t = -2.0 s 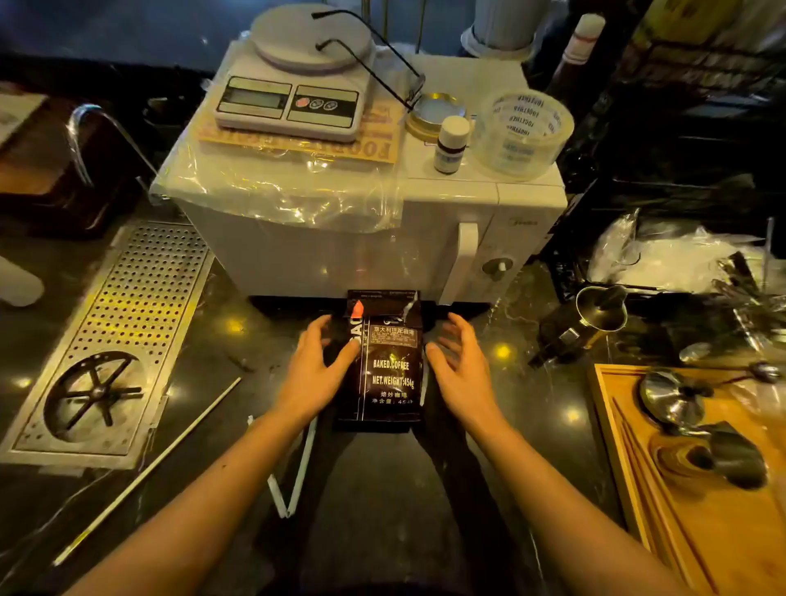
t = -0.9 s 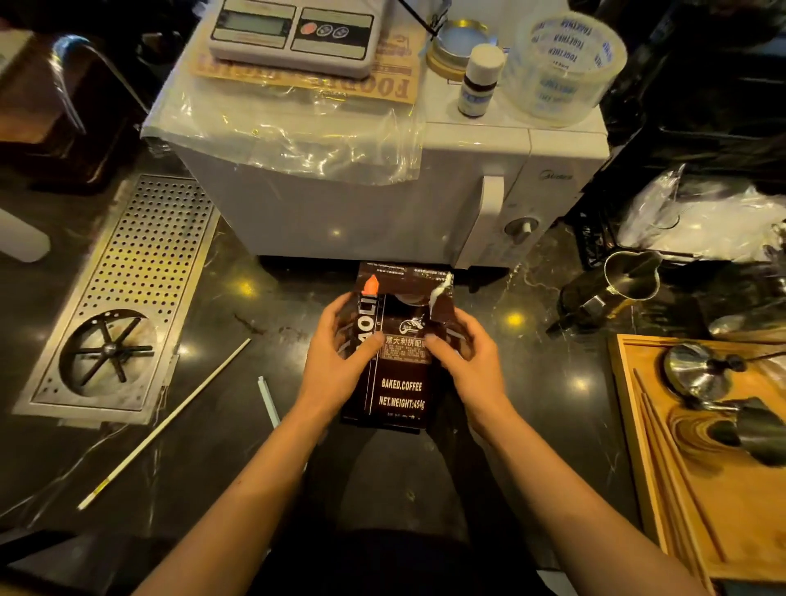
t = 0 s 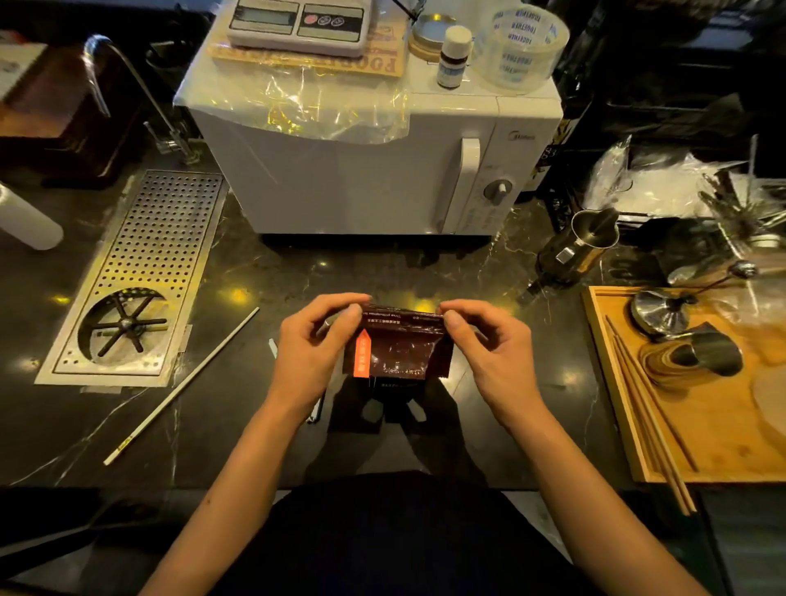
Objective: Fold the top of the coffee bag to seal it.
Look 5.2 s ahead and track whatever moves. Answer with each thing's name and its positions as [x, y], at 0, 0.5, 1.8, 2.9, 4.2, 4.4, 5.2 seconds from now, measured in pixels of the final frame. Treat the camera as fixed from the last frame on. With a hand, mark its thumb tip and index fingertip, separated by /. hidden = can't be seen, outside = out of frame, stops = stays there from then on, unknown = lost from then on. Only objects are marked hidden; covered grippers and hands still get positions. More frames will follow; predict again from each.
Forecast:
dark brown coffee bag: [398, 353] [405, 364] [408, 340] [409, 350] [411, 337] stops
left hand: [358, 311]/[370, 299] [404, 335]/[405, 325] [408, 277]/[404, 276] [409, 279]/[410, 271] [390, 269]/[398, 267] [387, 270]/[398, 269] [374, 269]/[392, 270]
right hand: [448, 315]/[439, 307] [438, 326]/[432, 325] [426, 272]/[421, 276] [427, 272]/[420, 276] [431, 265]/[427, 267] [439, 265]/[431, 265] [452, 266]/[430, 268]

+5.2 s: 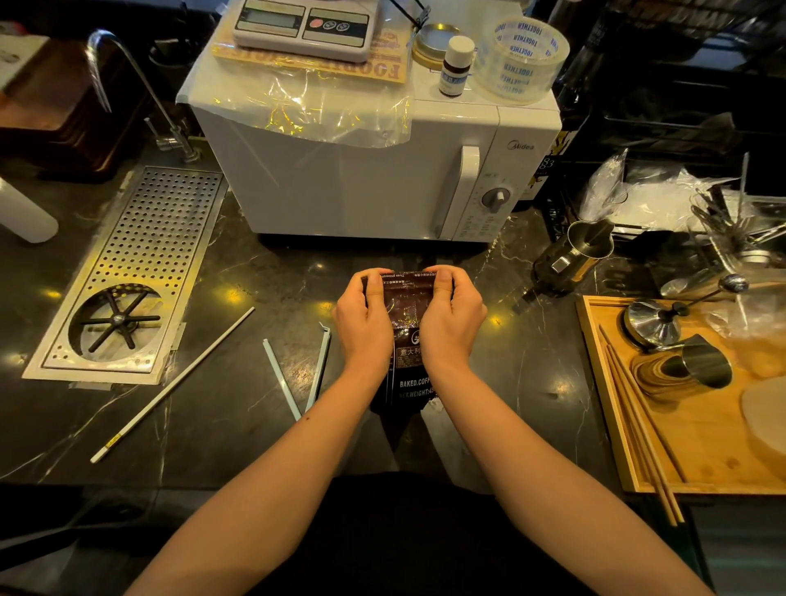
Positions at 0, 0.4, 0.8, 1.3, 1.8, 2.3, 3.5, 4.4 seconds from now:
dark brown coffee bag: [407, 338] [407, 342] [409, 354] stops
left hand: [372, 272]/[389, 274] [379, 279]/[393, 278] [412, 298]/[412, 292] [412, 302]/[414, 297] [412, 303]/[413, 298] [402, 304]/[403, 297] [366, 295]/[379, 293] [373, 302]/[380, 306]
right hand: [449, 271]/[427, 273] [448, 272]/[428, 283] [451, 291]/[432, 300] [429, 300]/[424, 295] [421, 299]/[416, 297] [421, 295]/[417, 299] [443, 292]/[432, 290] [436, 309]/[437, 299]

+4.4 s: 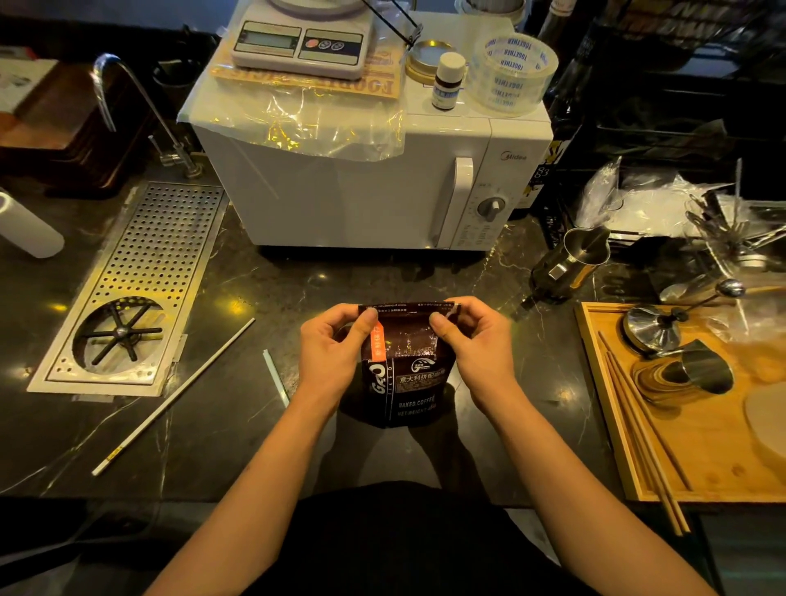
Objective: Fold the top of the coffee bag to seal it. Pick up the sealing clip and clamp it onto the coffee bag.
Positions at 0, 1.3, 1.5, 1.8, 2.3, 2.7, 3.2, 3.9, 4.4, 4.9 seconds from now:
dark brown coffee bag: [405, 364] [406, 365] [408, 364] [405, 365] [405, 376] [313, 383] [147, 453] [168, 436] [294, 389] [368, 350]
light blue sealing clip: [278, 381] [278, 381] [278, 381] [278, 381] [278, 381] [278, 381] [278, 381] [303, 371] [372, 312] [405, 320]
left hand: [370, 312]/[377, 315] [399, 310]/[396, 307] [389, 309]/[396, 307] [388, 312]/[391, 308] [376, 339]/[378, 326] [265, 364]/[259, 349] [75, 455]/[83, 439] [120, 432]/[118, 414] [263, 355]/[261, 343] [344, 310]/[350, 299]
right hand: [432, 317]/[434, 307] [430, 305]/[430, 305] [436, 303]/[434, 300] [431, 322]/[435, 312] [430, 332]/[434, 320] [353, 341]/[346, 312] [288, 409]/[297, 388] [305, 402]/[320, 409] [404, 353]/[403, 350] [457, 334]/[449, 327]

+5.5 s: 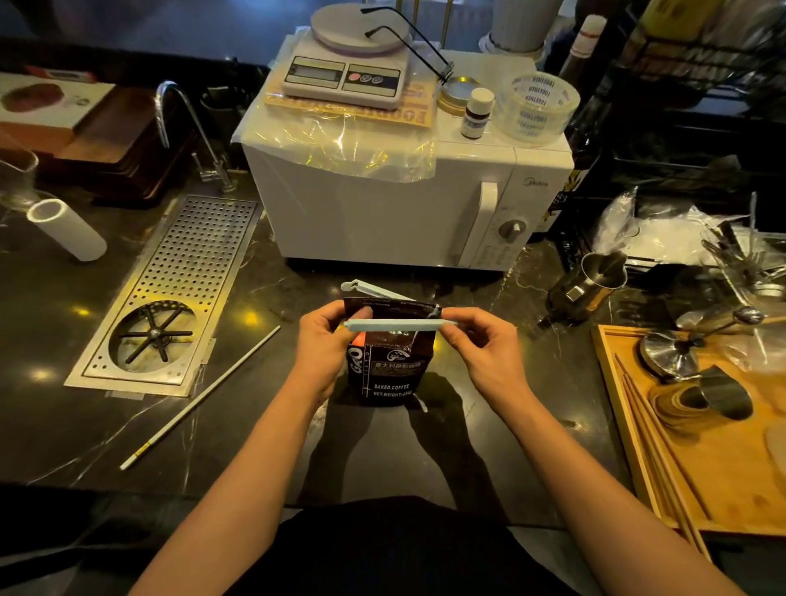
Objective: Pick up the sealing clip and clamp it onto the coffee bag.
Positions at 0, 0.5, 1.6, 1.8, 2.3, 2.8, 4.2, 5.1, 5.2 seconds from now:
light blue sealing clip: [393, 315] [382, 315] [382, 321] [381, 319] [377, 317] [378, 318] [355, 314] [372, 319] [374, 321]
left hand: [366, 312]/[373, 302] [368, 312]/[374, 303] [360, 329]/[334, 283] [353, 334]/[338, 285] [347, 323]/[340, 297] [345, 319]/[339, 303] [343, 320]/[344, 309] [347, 323]/[346, 311] [348, 324]/[348, 313]
right hand: [443, 327]/[439, 314] [427, 325]/[429, 302] [426, 324]/[423, 304] [426, 323]/[424, 305] [426, 323]/[424, 305] [425, 321]/[423, 302] [347, 315]/[352, 301] [381, 321]/[381, 302] [390, 321]/[388, 302]

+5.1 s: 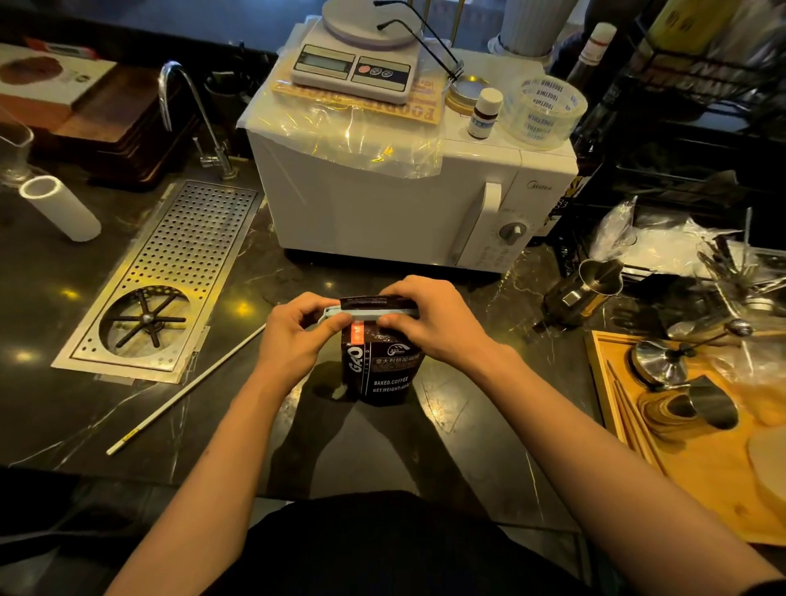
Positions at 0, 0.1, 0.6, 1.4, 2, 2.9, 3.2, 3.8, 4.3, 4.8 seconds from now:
light blue sealing clip: [371, 313] [373, 315] [380, 316] [380, 312] [385, 309] [383, 310] [380, 315] [386, 318] stops
left hand: [345, 316]/[345, 305] [346, 318]/[347, 307] [344, 318]/[346, 309] [344, 313]/[347, 302] [341, 307]/[348, 294] [329, 308]/[350, 303] [338, 300]/[353, 301] [382, 296]/[384, 291] [384, 296]/[384, 295] [373, 297]/[372, 298]
right hand: [379, 315]/[380, 297] [388, 316]/[387, 297] [395, 318]/[404, 295] [418, 314]/[420, 295] [425, 312]/[423, 297] [423, 311]/[419, 296] [419, 307]/[416, 301] [398, 296]/[392, 295] [398, 293]/[393, 299] [402, 293]/[406, 298]

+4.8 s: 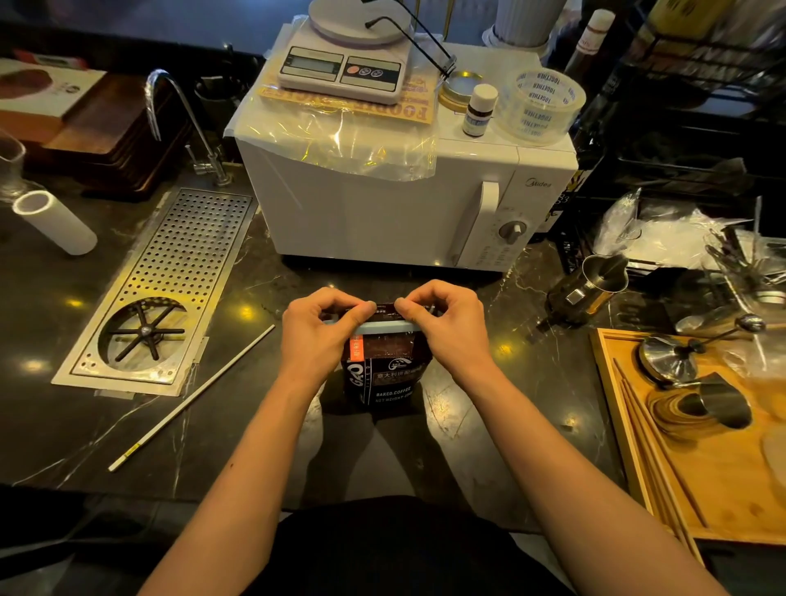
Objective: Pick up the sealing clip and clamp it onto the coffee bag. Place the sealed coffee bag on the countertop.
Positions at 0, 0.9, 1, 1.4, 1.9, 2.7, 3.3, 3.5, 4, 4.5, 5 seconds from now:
dark brown coffee bag: [387, 356] [387, 356] [386, 355] [384, 348] [382, 342] [423, 307] [700, 468] outside hidden hidden hidden
light blue sealing clip: [383, 327] [383, 325] [383, 324] [380, 310] [377, 302] [425, 262] [747, 413] outside hidden hidden hidden
left hand: [369, 305]/[368, 306] [356, 300]/[357, 304] [352, 299]/[357, 300] [366, 343]/[339, 296] [377, 374]/[342, 321] [407, 346]/[383, 284] [650, 521]/[654, 405] outside unknown
right hand: [399, 300]/[403, 305] [418, 300]/[422, 307] [422, 299]/[422, 306] [421, 339]/[423, 308] [393, 377]/[421, 315] [430, 360]/[486, 299] [656, 540]/outside outside unknown

